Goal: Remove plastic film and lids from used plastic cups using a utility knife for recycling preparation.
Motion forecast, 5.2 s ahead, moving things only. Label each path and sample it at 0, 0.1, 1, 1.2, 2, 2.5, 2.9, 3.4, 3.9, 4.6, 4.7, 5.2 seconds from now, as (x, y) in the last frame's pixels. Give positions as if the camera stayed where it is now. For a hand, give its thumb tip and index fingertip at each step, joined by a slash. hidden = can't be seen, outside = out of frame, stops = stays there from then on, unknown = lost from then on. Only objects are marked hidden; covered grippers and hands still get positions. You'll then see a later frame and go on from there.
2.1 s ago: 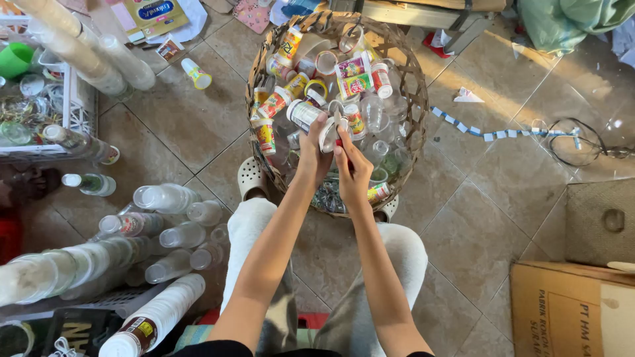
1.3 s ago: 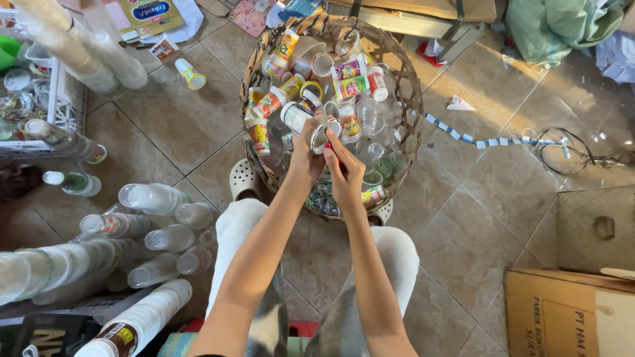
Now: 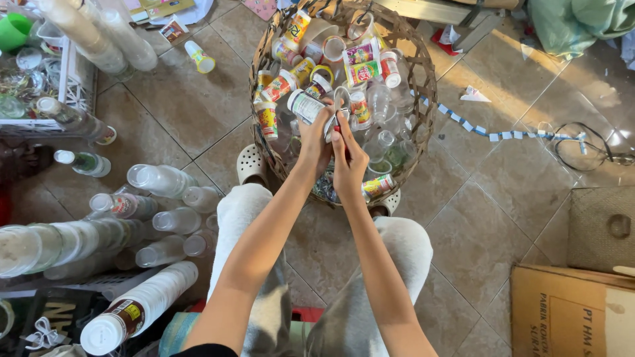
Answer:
left hand: (334, 107)/(329, 104) (336, 108)/(329, 104) (319, 93)/(317, 93) (320, 98)/(324, 93) (325, 104)/(326, 106) (321, 102)/(323, 104) (323, 104)/(328, 103) (332, 107)/(329, 110) (334, 106)/(333, 112) (335, 99)/(338, 100) (335, 96)/(336, 97) (328, 95)/(337, 97)
right hand: (334, 133)/(339, 114) (334, 131)/(339, 112) (328, 134)/(329, 115) (329, 133)/(330, 114) (331, 133)/(332, 115) (332, 135)/(332, 118) (335, 136)/(334, 119) (336, 135)/(335, 114) (341, 142)/(341, 110) (343, 141)/(352, 109) (344, 141)/(353, 106) (337, 146)/(355, 104)

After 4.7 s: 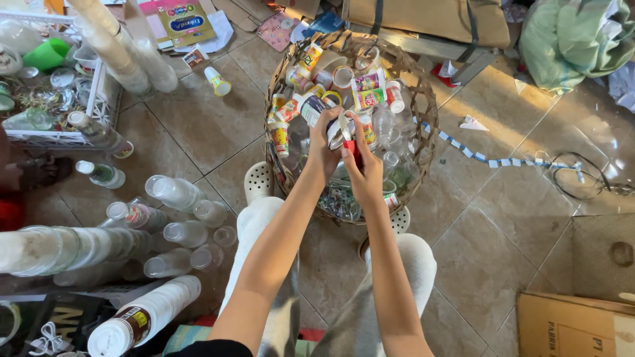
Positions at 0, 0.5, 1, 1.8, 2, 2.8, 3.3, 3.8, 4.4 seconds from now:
left hand: (339, 109)/(339, 111) (332, 109)/(340, 111) (328, 108)/(336, 112) (330, 105)/(339, 112) (329, 107)/(338, 113) (329, 105)/(338, 112) (326, 107)/(337, 111) (323, 104)/(331, 108) (324, 111)/(329, 112)

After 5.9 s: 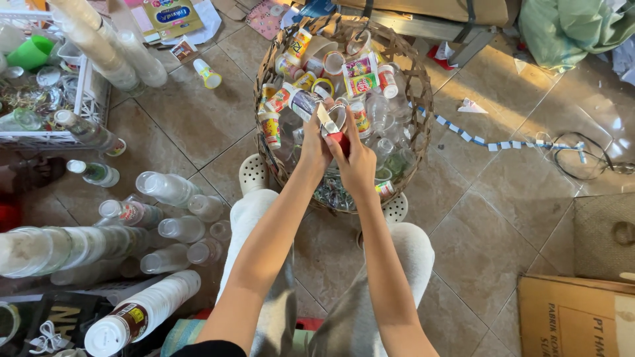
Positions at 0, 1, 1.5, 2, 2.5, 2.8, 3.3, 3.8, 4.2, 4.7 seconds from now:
purple and white plastic cup: (316, 111) (312, 116) (314, 119) (317, 123) (309, 117) (307, 110) (317, 111) (302, 107) (272, 99) (263, 96)
red utility knife: (336, 136) (339, 137) (340, 137) (345, 133) (336, 137) (329, 140) (329, 146) (363, 129) (398, 123) (352, 143)
left hand: (330, 100)/(328, 103) (328, 112)/(316, 112) (330, 113)/(317, 113) (335, 117)/(322, 117) (317, 106)/(321, 106) (303, 93)/(312, 99) (315, 91)/(328, 94) (304, 85)/(309, 92) (268, 82)/(276, 80) (255, 81)/(265, 80)
right hand: (328, 140)/(348, 107) (330, 140)/(346, 115) (331, 141)/(348, 116) (335, 136)/(350, 117) (324, 140)/(344, 107) (322, 147)/(321, 125) (324, 148)/(319, 128) (355, 131)/(357, 106) (390, 127)/(400, 105) (349, 143)/(348, 153)

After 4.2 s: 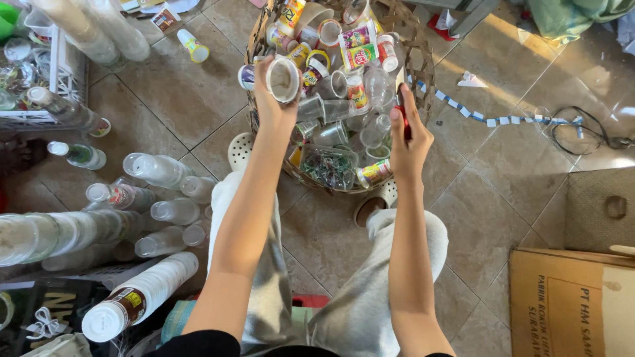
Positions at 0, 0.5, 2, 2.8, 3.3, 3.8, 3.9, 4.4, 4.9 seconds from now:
purple and white plastic cup: (270, 78) (261, 75) (310, 155) (299, 182) (299, 183) (292, 132) (291, 119) (293, 165) (296, 184)
red utility knife: (402, 107) (352, 127) (348, 169) (336, 190) (344, 202) (369, 171) (380, 154) (347, 213) (335, 222)
woven basket of used cups: (340, 90) (340, 90) (327, 94) (332, 118) (329, 120) (298, 144) stops
left hand: (266, 59)/(274, 58) (252, 58)/(262, 58) (321, 166)/(303, 146) (309, 193)/(289, 174) (306, 197)/(289, 179) (312, 140)/(293, 122) (304, 135)/(295, 110) (306, 169)/(300, 154) (321, 194)/(300, 160)
right hand: (393, 111)/(404, 88) (349, 127)/(347, 138) (339, 164)/(349, 165) (325, 193)/(327, 197) (332, 195)/(337, 202) (388, 152)/(364, 163) (404, 136)/(382, 118) (355, 204)/(357, 172) (331, 228)/(324, 206)

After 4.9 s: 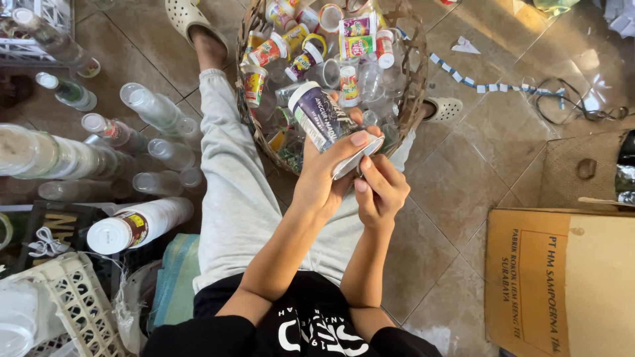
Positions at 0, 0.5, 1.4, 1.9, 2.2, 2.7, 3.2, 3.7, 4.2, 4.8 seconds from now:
purple and white plastic cup: (331, 126) (327, 127) (321, 127) (320, 131) (322, 136) (322, 139) (330, 143) (320, 138) (315, 134) (303, 134)
red utility knife: (366, 176) (364, 171) (361, 156) (356, 171) (360, 169) (359, 172) (357, 174) (356, 176) hidden hidden
left hand: (361, 139)/(338, 101) (358, 146)/(333, 104) (359, 127)/(342, 114) (356, 139)/(323, 110) (362, 146)/(324, 109) (360, 155)/(323, 112) (370, 163)/(332, 114) (358, 154)/(322, 110) (347, 147)/(321, 113) (328, 139)/(311, 106)
right hand: (360, 181)/(357, 157) (361, 179)/(356, 156) (363, 162)/(362, 135) (358, 171)/(355, 150) (366, 169)/(366, 147) (367, 165)/(367, 139) (375, 170)/(382, 148) (364, 159)/(369, 134) (348, 167)/(349, 149) (343, 159)/(340, 140)

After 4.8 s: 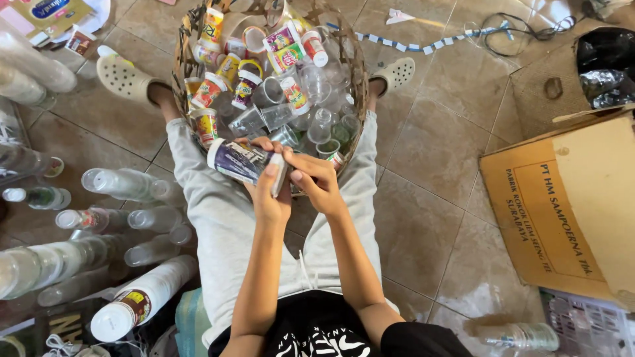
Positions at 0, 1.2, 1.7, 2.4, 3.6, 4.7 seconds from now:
purple and white plastic cup: (246, 164) (237, 157) (238, 158) (232, 155) (250, 148) (248, 155)
left hand: (271, 161)/(246, 135) (254, 144)/(257, 133) (257, 150)/(251, 132) (250, 162)/(231, 134) (270, 146)/(252, 130) (268, 137)/(248, 132)
right hand: (293, 174)/(284, 156) (280, 172)/(271, 154) (278, 166)/(269, 144) (275, 176)/(264, 156) (285, 181)/(286, 140) (287, 174)/(286, 140)

